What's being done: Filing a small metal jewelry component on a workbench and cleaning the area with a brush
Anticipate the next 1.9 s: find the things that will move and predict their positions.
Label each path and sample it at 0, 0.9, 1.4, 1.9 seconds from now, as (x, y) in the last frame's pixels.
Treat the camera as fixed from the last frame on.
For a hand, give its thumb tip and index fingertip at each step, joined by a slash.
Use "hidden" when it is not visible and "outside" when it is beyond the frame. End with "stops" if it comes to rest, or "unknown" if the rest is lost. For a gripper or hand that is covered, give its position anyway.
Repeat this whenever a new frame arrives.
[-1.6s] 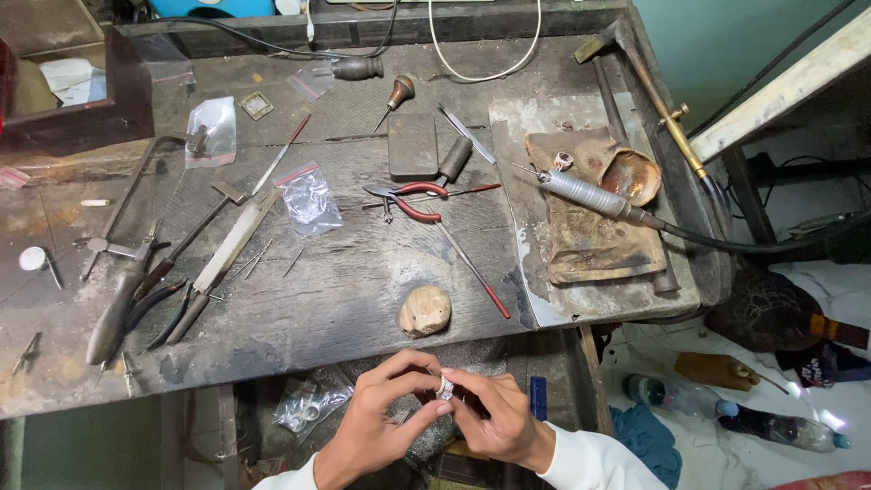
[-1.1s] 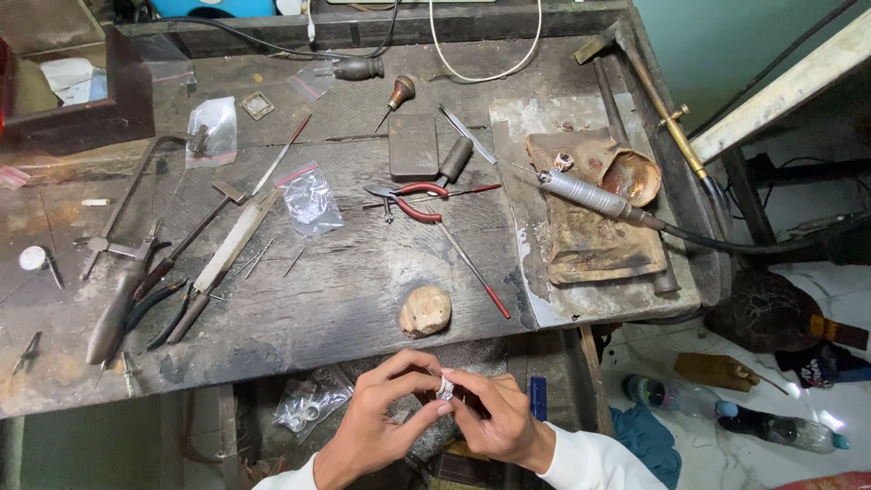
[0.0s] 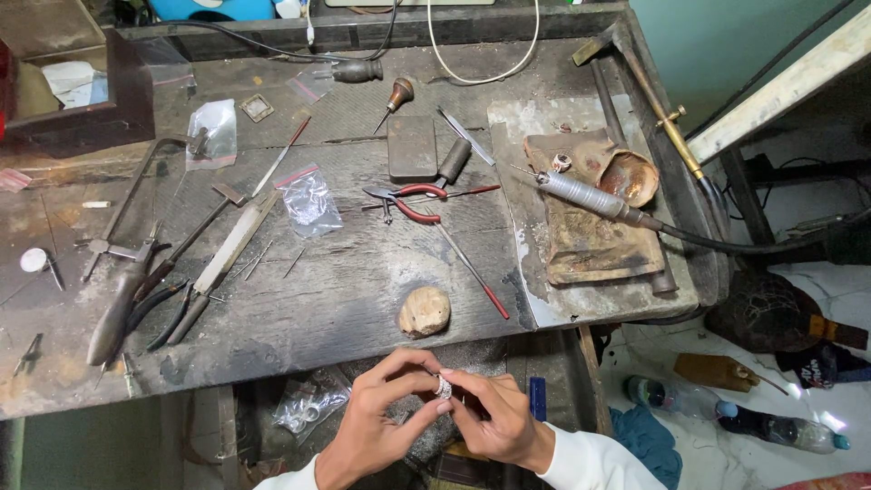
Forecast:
small silver ring-shaped jewelry piece: (444, 388) (438, 374) (455, 330) (450, 318)
red-handled needle file: (474, 271) (466, 264) (500, 336) (473, 381)
left hand: (448, 400)/(446, 389) (443, 379)/(444, 365) (455, 343)/(456, 329) (455, 333)/(448, 317)
right hand: (449, 397)/(449, 372) (497, 300)/(477, 267) (512, 379)/(508, 360) (479, 404)/(478, 378)

